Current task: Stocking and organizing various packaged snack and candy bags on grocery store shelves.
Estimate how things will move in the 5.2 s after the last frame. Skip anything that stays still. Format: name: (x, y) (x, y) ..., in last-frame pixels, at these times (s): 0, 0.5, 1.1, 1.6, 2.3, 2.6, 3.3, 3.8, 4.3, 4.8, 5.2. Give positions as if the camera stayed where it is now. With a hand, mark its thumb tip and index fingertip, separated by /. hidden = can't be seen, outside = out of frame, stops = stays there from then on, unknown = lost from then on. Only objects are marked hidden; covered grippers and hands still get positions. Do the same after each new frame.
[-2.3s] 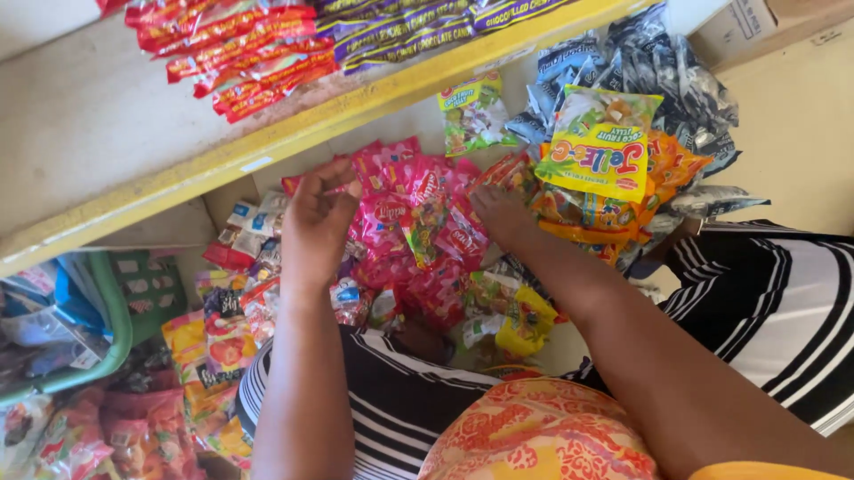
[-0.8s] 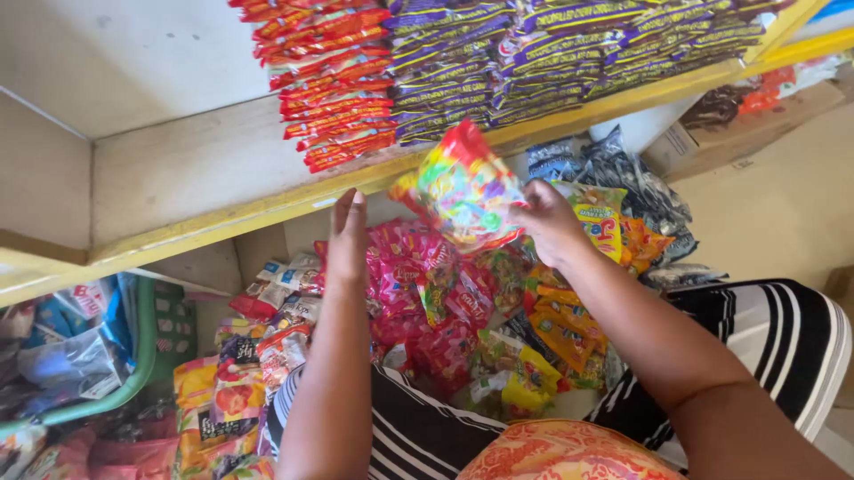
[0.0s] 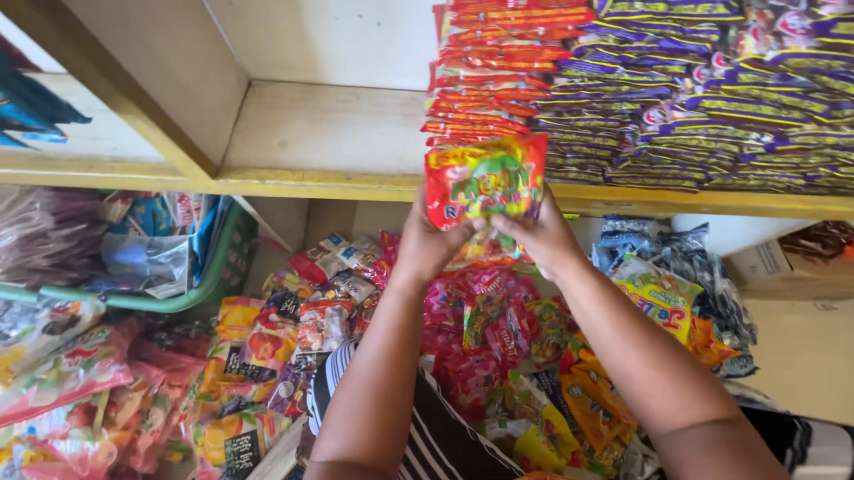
red Frooty lollipop bag: (486, 187) (369, 111) (378, 111) (393, 106) (389, 122) stops
yellow-green Jelle jelly bag: (657, 299) (657, 299) (657, 299) (657, 299) (657, 299) (657, 299) (657, 299) (647, 311) (635, 309) stops
left hand: (479, 222)/(453, 180) (312, 173)/(308, 154) (339, 165)/(338, 153) (323, 172)/(322, 160) (331, 175)/(347, 156) (345, 175)/(358, 165) (555, 377)/(557, 374) (516, 418)/(516, 410) (517, 423)/(507, 409) (518, 423)/(508, 409) (522, 430)/(517, 411)
right hand: (494, 218)/(509, 178) (373, 112)/(394, 91) (376, 150)/(364, 115) (358, 154)/(336, 136) (396, 192)/(394, 144) (500, 276)/(493, 242) (648, 353)/(652, 359) (640, 338)/(637, 348) (540, 364)/(542, 369) (518, 381)/(514, 370) (509, 372)/(507, 367)

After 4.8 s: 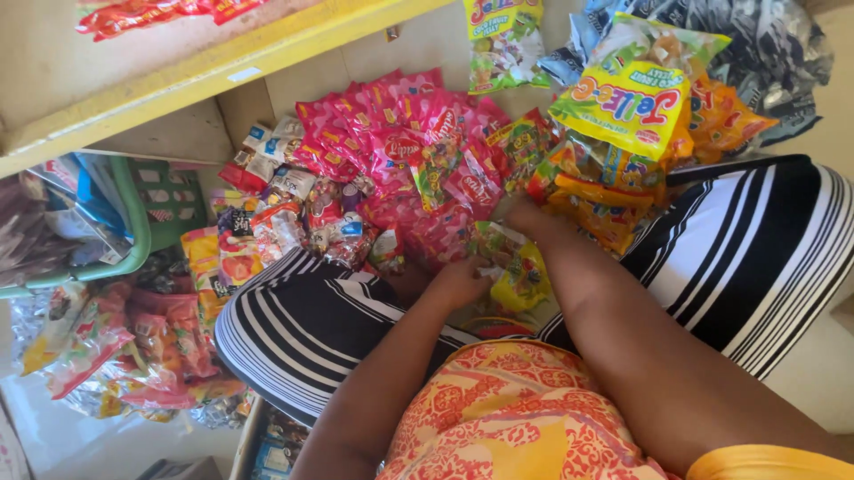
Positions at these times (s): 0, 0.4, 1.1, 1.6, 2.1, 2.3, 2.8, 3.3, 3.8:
red Frooty lollipop bag: (523, 144) (523, 144) (457, 188) (400, 177) (423, 192) (451, 201) (442, 148) (426, 183) (463, 150)
left hand: (492, 279)/(485, 264) (495, 287)/(492, 266) (410, 194)/(432, 188) (373, 227)/(372, 211) (392, 223)/(396, 212) (409, 236)/(411, 212) (384, 208)/(391, 200) (370, 219)/(375, 205) (384, 224)/(371, 196)
right hand: (509, 219)/(505, 206) (502, 209)/(501, 202) (450, 244)/(441, 240) (464, 212)/(445, 193) (460, 204)/(446, 196) (470, 178)/(462, 164) (494, 162)/(481, 149) (528, 144)/(514, 146) (471, 195)/(472, 168)

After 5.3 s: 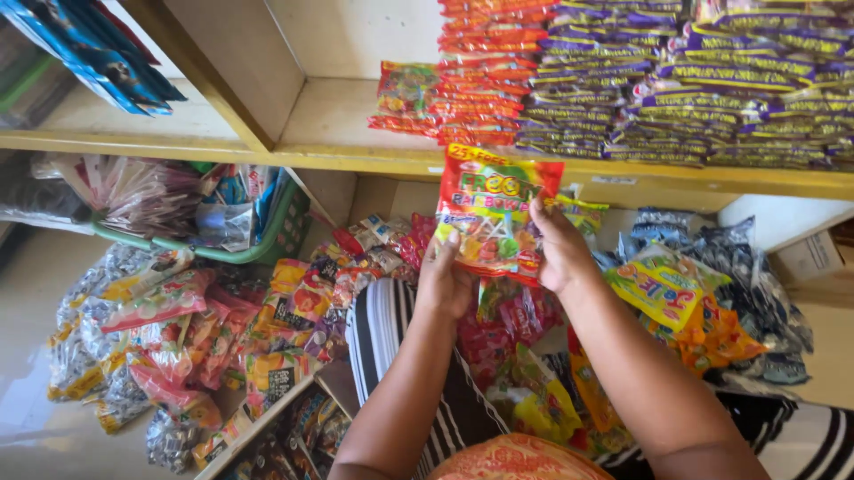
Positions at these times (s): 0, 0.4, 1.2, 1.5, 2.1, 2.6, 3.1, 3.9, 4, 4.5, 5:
red Frooty lollipop bag: (496, 213) (390, 150) (389, 55) (398, 52) (403, 51) (425, 82) stops
red and yellow Frooty lollipop bag: hidden (502, 286) (502, 286) (502, 286) (502, 286) (502, 286) (502, 286) (515, 313) (522, 314) (668, 311) (642, 314)
left hand: (454, 235)/(458, 219) (366, 170)/(367, 162) (380, 82)/(378, 76) (377, 87)/(375, 98) (383, 96)/(376, 108) (389, 99)/(389, 111) (373, 124)/(372, 126) (496, 316)/(492, 317) (513, 315)/(510, 316) (600, 272)/(610, 263) (600, 315)/(600, 294)
right hand: (537, 201)/(522, 200) (429, 159)/(438, 140) (409, 87)/(405, 52) (395, 95)/(410, 55) (390, 75)/(394, 54) (431, 133)/(425, 105) (626, 346)/(616, 332) (630, 366)/(630, 352) (630, 360)/(630, 344) (629, 342)/(624, 327) (629, 334)/(622, 316)

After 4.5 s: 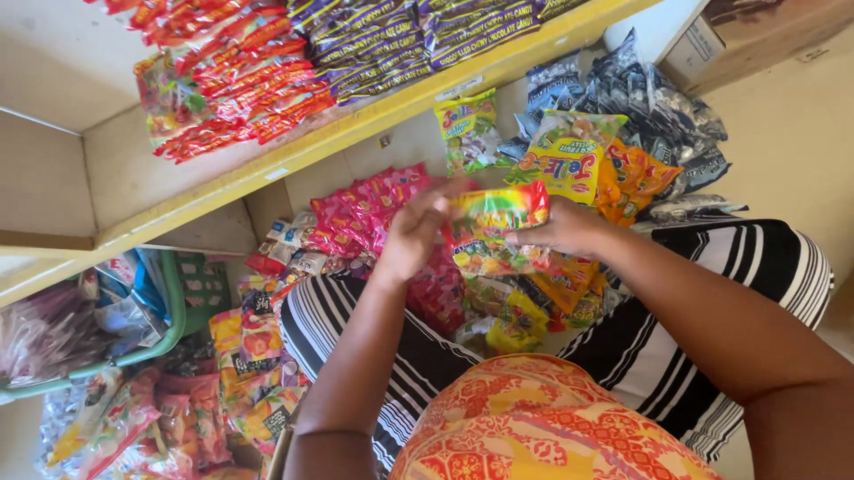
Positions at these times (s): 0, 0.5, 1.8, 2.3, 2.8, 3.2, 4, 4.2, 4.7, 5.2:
red and yellow Frooty lollipop bag: (499, 229) (495, 234) (495, 235) (497, 226) (501, 239) (512, 203) (506, 197) (448, 202) (125, 131) (146, 96)
left hand: (444, 210)/(452, 191) (479, 234)/(474, 211) (477, 232)/(475, 218) (469, 221)/(470, 209) (441, 205)/(455, 215) (490, 240)/(486, 226) (488, 223)/(476, 202) (434, 218)/(421, 198) (131, 148)/(123, 143) (147, 99)/(147, 98)
right hand: (514, 243)/(510, 226) (511, 236)/(502, 218) (550, 179)/(552, 185) (516, 233)/(515, 214) (518, 235)/(513, 228) (534, 210)/(526, 194) (521, 216)/(517, 191) (523, 212)/(513, 183) (536, 212)/(530, 196) (529, 217)/(530, 208)

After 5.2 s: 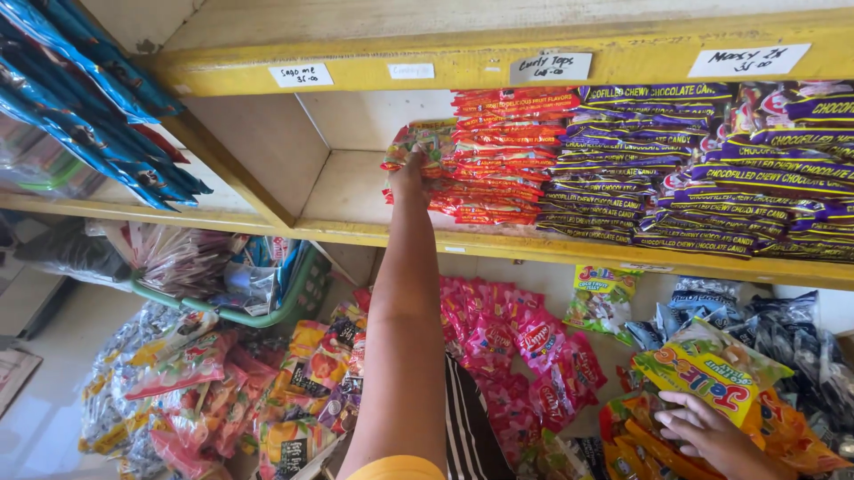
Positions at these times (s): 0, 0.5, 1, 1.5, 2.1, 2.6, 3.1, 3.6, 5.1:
yellow-green Jelle jelly bag: (707, 369) (707, 369) (707, 369) (707, 369) (707, 369) (707, 369) (707, 369) (748, 378) (587, 394)
orange Jelle jelly bag: hidden hidden hidden hidden hidden hidden hidden (724, 431) (735, 405)
left hand: (416, 147)/(413, 146) (394, 151)/(377, 145) (457, 163)/(451, 141) (426, 188)/(417, 177) (562, 462)/(561, 446) outside/(559, 471) outside (658, 436)/(675, 427) (519, 363)/(516, 346)
right hand: (662, 410)/(661, 402) (662, 425)/(656, 412) (650, 450)/(644, 431) (687, 475)/(694, 449) (702, 479)/(711, 454) outside/(693, 460) outside/(682, 462) outside (708, 432)/(737, 456)

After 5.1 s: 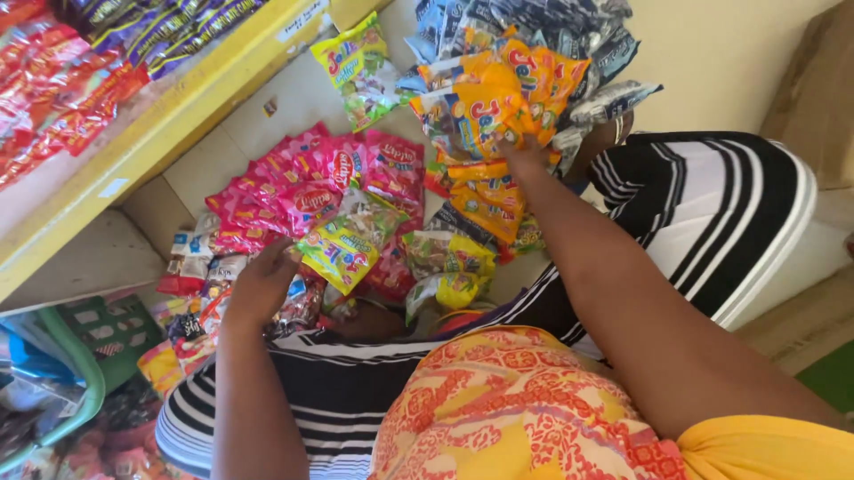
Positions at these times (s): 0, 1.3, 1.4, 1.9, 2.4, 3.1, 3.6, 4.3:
yellow-green Jelle jelly bag: (350, 240) (319, 252) (319, 254) (321, 256) (338, 275) hidden hidden hidden
orange Jelle jelly bag: (474, 113) (336, 218) stops
orange Jelle jelly bag: hidden (488, 103) (487, 105) (461, 116) (309, 239) (326, 263) (321, 269) (343, 271)
orange Jelle jelly bag: (487, 200) (487, 200) (487, 200) (487, 200) (487, 200) (493, 193) (381, 183) (336, 220)
left hand: (296, 258)/(287, 240) (301, 253)/(290, 245) (302, 254)/(292, 246) (310, 254)/(300, 245) (264, 225)/(249, 213) (313, 246)/(300, 237) (310, 238)/(291, 223) (318, 233)/(303, 223)
right hand: (495, 137)/(525, 132) (495, 143)/(539, 129) (492, 147)/(533, 128) (453, 157)/(464, 153) (329, 233)/(350, 223) (511, 170)/(516, 173) (393, 195)/(397, 192) (554, 185)/(553, 186)

